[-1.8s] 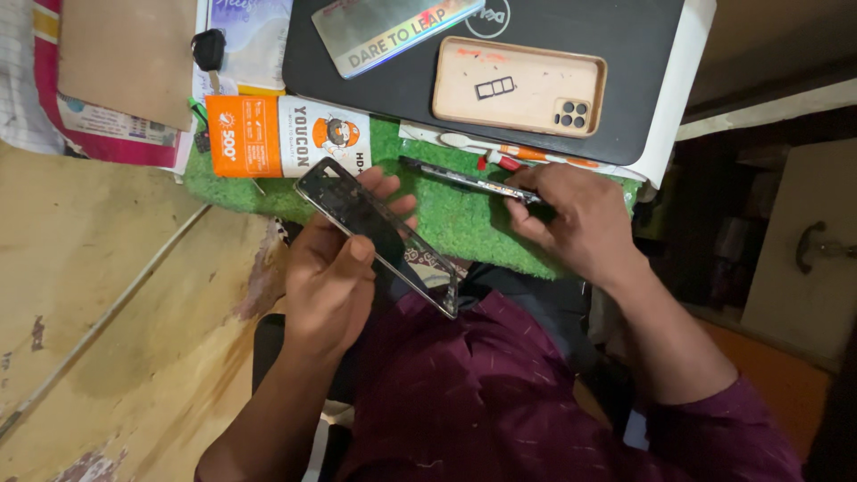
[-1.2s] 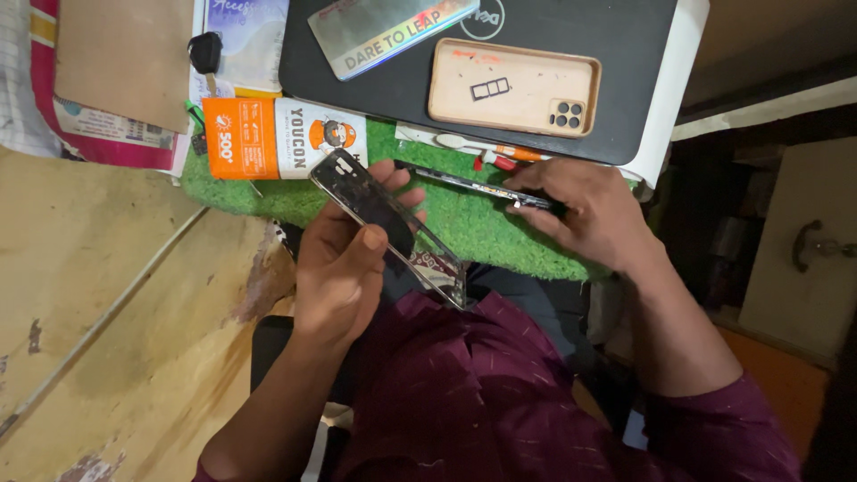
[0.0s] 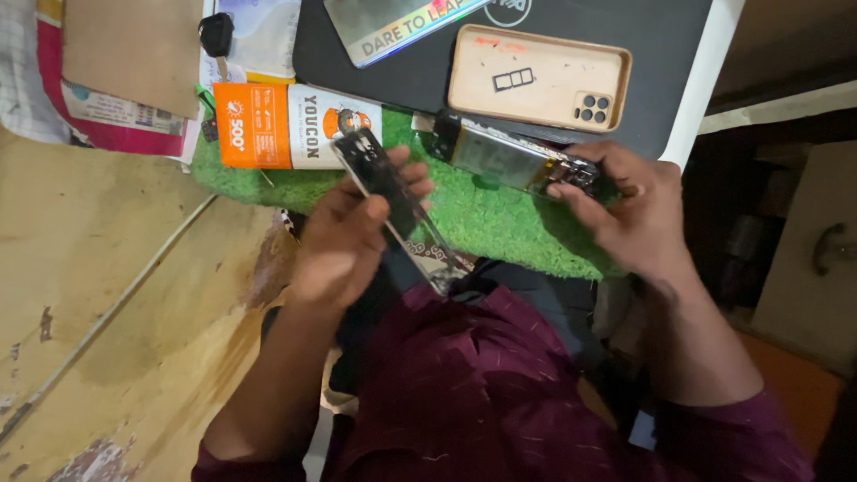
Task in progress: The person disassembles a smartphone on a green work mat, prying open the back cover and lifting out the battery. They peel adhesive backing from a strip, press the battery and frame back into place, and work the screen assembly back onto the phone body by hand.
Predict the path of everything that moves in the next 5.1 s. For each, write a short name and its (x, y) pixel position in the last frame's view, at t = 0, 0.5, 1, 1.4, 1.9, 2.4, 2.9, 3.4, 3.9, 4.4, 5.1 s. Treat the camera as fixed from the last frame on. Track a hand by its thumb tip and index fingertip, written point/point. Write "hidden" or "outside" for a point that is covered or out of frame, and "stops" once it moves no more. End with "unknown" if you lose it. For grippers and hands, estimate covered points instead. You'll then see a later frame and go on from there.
black phone midframe: (399, 210) (338, 175) (353, 179) (331, 179) (333, 179) (356, 195) (430, 205) (456, 212) (466, 217) (466, 218) (470, 222)
phone body with screen and battery: (516, 158) (557, 183) (537, 201) (527, 201) (533, 188) stops
left hand: (381, 201)/(402, 156) (293, 150)/(355, 123) (322, 164)/(366, 127) (299, 166)/(334, 130) (306, 163)/(337, 119) (333, 189)/(359, 128) (450, 248)/(407, 140) (473, 264)/(434, 146) (485, 273)/(447, 155) (483, 274)/(445, 157) (494, 279)/(456, 163)
right hand: (556, 189)/(566, 159) (596, 212)/(602, 180) (580, 231)/(572, 184) (563, 236)/(595, 173) (412, 208)/(393, 192) (400, 197)/(395, 175) (448, 188)/(448, 181) (467, 191)/(469, 181) (475, 193)/(472, 186) (482, 198)/(473, 189) (480, 203)/(480, 191)

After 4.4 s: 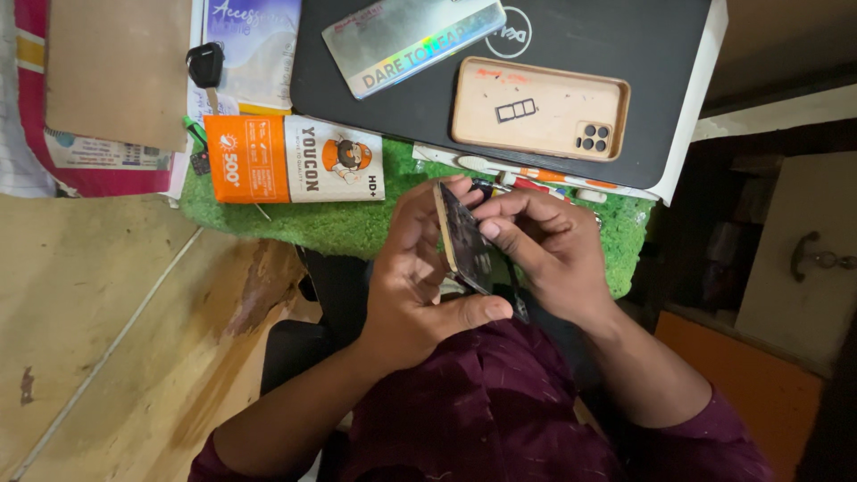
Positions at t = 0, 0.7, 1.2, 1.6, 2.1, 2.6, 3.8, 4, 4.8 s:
left hand: (501, 310)/(456, 192) (512, 315)/(468, 199) (514, 317)/(467, 199) (517, 324)/(472, 201) (514, 326)/(472, 203) (501, 317)/(459, 185) (507, 317)/(465, 201) (505, 318)/(460, 191) (506, 306)/(461, 195)
right hand: (489, 227)/(479, 218) (487, 233)/(487, 221) (489, 232)/(487, 222) (490, 235)/(487, 225) (494, 239)/(489, 227) (507, 246)/(488, 223) (497, 237)/(488, 227) (504, 243)/(489, 227) (489, 232)/(487, 221)

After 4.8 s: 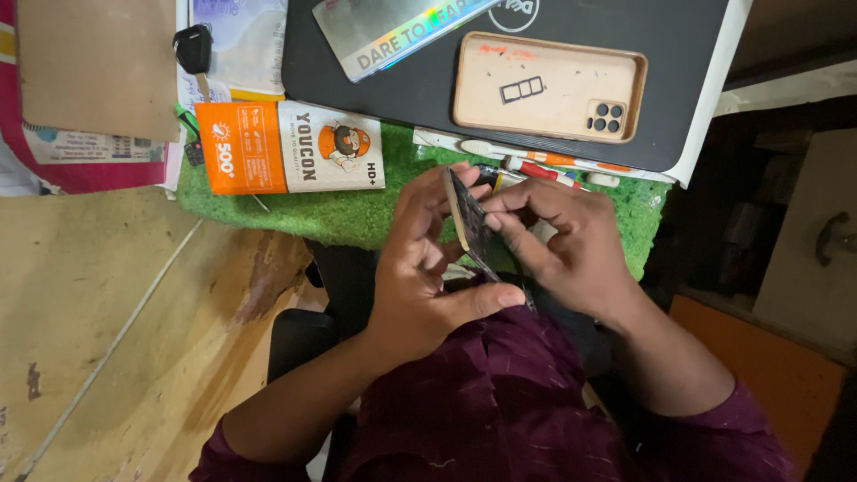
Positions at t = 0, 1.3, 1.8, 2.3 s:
left hand: (512, 297)/(464, 181) (497, 275)/(469, 168) stops

